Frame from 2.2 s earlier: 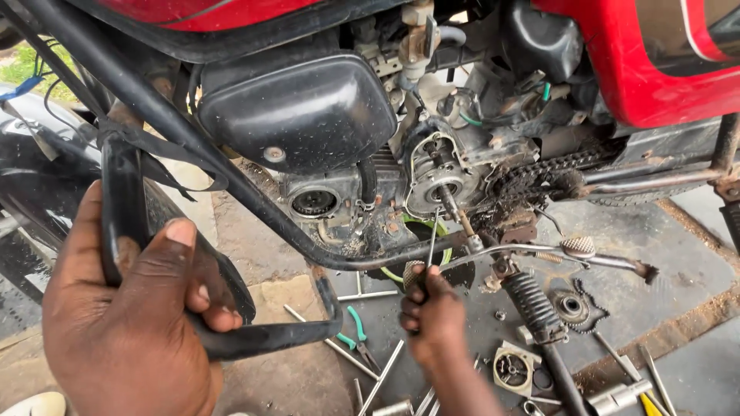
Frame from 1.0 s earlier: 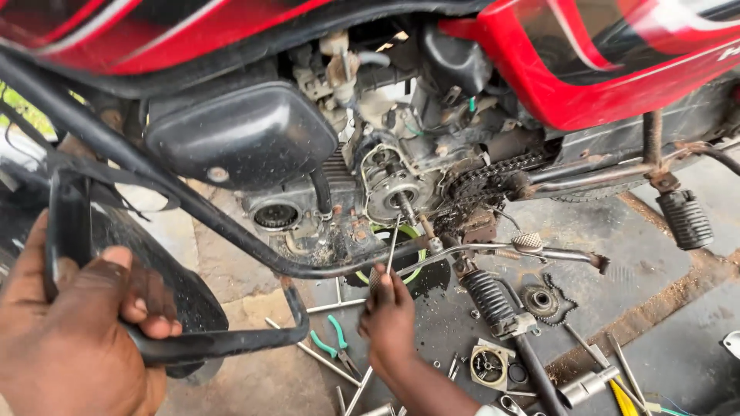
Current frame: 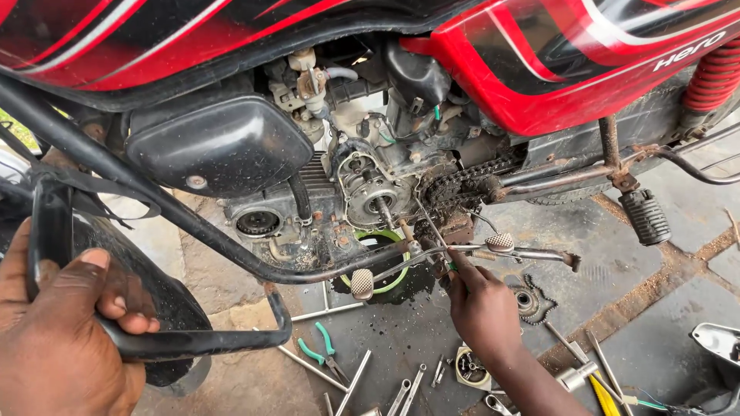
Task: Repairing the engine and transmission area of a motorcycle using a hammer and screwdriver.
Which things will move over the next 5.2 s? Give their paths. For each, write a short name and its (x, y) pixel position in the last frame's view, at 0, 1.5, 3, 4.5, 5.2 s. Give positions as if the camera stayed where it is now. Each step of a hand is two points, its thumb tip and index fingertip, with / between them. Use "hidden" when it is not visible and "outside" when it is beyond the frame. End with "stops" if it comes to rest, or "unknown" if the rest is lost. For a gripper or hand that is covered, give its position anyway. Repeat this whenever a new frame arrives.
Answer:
green-handled screwdriver: (446, 252) (474, 220) (474, 227) (409, 264) (420, 256)
left hand: (93, 259)/(53, 215) (101, 257)/(91, 281) (91, 275)/(92, 228) (109, 271)/(98, 239) (111, 274)/(99, 237)
right hand: (453, 275)/(451, 248) (475, 236)/(475, 218) (479, 239)/(481, 226) (413, 277)/(406, 258) (423, 265)/(407, 250)

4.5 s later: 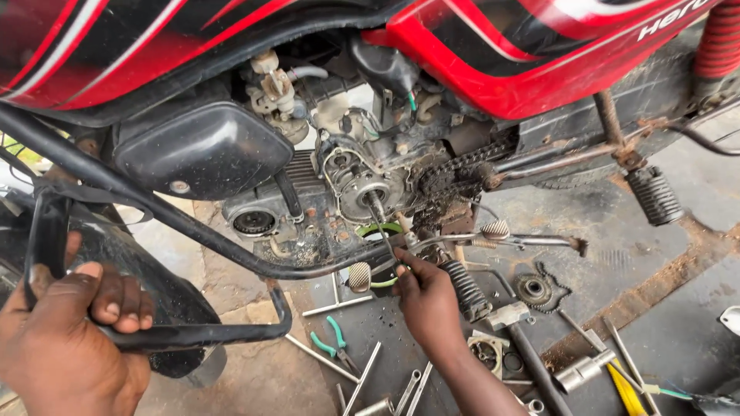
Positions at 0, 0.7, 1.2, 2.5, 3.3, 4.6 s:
green-handled screwdriver: (395, 259) (405, 250) (391, 260) (423, 204) (423, 186) (416, 182)
left hand: (85, 271)/(75, 241) (85, 273)/(75, 239) (85, 276)/(76, 246) (96, 265)/(90, 230) (106, 257)/(98, 217) (97, 259)/(91, 220)
right hand: (399, 272)/(394, 253) (407, 259)/(394, 245) (393, 270)/(389, 251) (425, 217)/(429, 198) (426, 190)/(452, 184) (414, 190)/(445, 190)

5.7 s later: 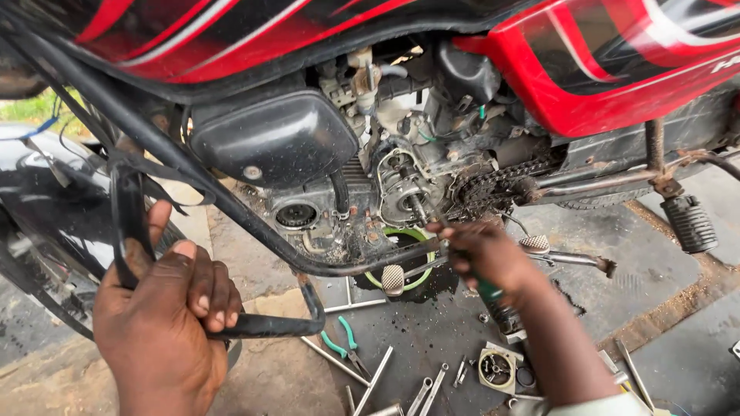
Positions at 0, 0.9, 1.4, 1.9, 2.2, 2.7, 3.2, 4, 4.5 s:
slim green-handled screwdriver: hidden hidden hidden outside (430, 383) (436, 249) (435, 250) (428, 246) (422, 252)
left hand: (181, 247)/(176, 207) (182, 246)/(175, 205) (182, 244)/(176, 204) (180, 237)/(181, 203) (173, 238)/(177, 203) (180, 237)/(181, 200) (198, 276)/(195, 244) (432, 243)/(424, 254) (427, 245)/(424, 254)
right hand: (446, 231)/(427, 234) (440, 234)/(427, 235) (472, 315)/(472, 319) outside (445, 367)/(427, 350) (443, 282)/(441, 257) (437, 281)/(438, 256) (433, 283)/(436, 284) (421, 286)/(423, 283)

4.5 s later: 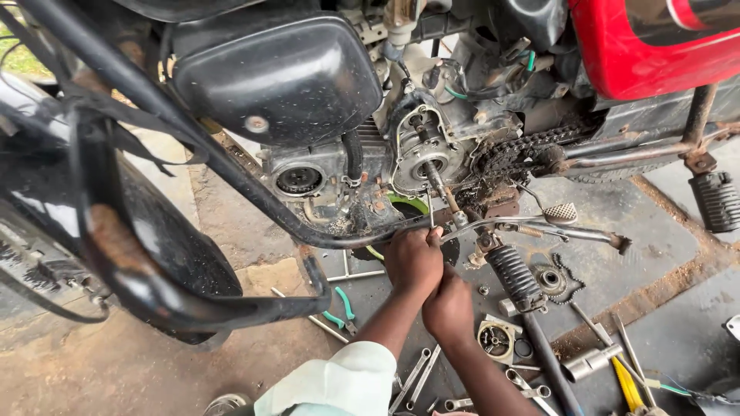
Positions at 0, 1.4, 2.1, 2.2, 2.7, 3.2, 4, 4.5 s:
slim green-handled screwdriver: (435, 237) (436, 236) (442, 228) (450, 257) (448, 293) (447, 333) stops
left hand: (438, 228)/(433, 238) (436, 225)/(439, 234) (437, 224)/(435, 232) (443, 223)/(435, 233) (488, 240)/(487, 219) (498, 355)/(480, 324) (451, 379)/(438, 345) (352, 327)/(350, 330)
right hand: (431, 273)/(431, 269) (443, 263)/(444, 283) (440, 268)/(447, 264) (442, 281)/(448, 282) (439, 342)/(451, 335) (412, 363)/(425, 345) (518, 336)/(536, 327) (517, 324)/(536, 321)

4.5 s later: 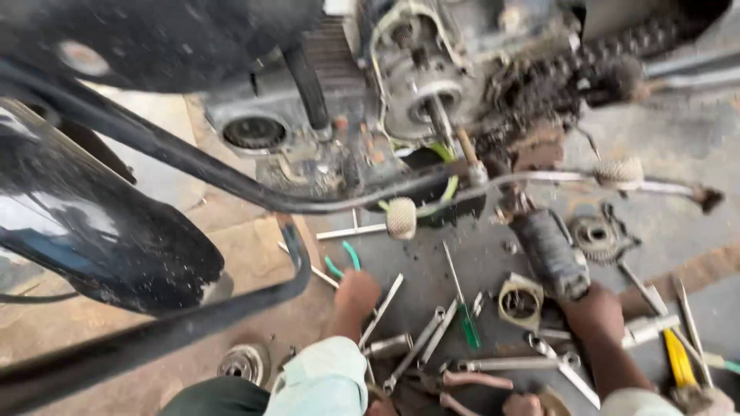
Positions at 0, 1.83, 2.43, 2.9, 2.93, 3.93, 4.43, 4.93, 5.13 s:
steel T-handle socket wrench: (353, 298) (529, 142) (513, 100) (514, 101) (515, 99) (537, 95) (522, 88) (523, 102) (521, 91)
heavy hammer with dark handle: hidden (648, 314) outside outside outside outside outside outside outside
left hand: (367, 291)/(366, 294) (546, 142)/(582, 159) (529, 102)/(560, 119) (518, 99)/(545, 111) (518, 99)/(544, 111) (540, 91)/(567, 106) (524, 85)/(548, 99) (530, 91)/(540, 123) (527, 88)/(543, 113)
right hand: (552, 291)/(576, 286) outside outside/(739, 178) outside outside outside outside/(722, 151) outside/(708, 169) outside/(721, 172)

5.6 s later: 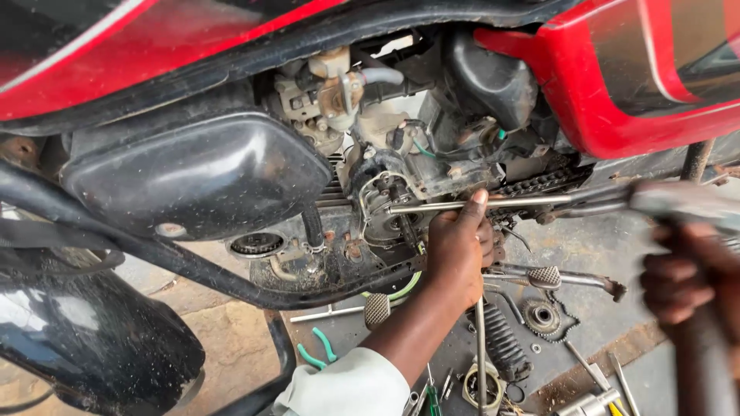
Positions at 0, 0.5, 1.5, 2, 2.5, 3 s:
steel T-handle socket wrench: (476, 205) (480, 205) (478, 205) (426, 298) (332, 344) (289, 330)
heavy hammer with dark handle: (697, 254) (679, 273) (661, 275) (643, 299) (592, 325) (430, 343)
left hand: (481, 192)/(491, 210) (489, 194)/(490, 218) (485, 194)/(496, 209) (429, 268)/(429, 290) (334, 304)/(347, 319) (289, 303)/(309, 308)
right hand: (684, 236)/(654, 243) (684, 247)/(649, 256) (660, 235)/(630, 247) (637, 262)/(618, 277) (582, 347)/(570, 313) (396, 355)/(404, 347)

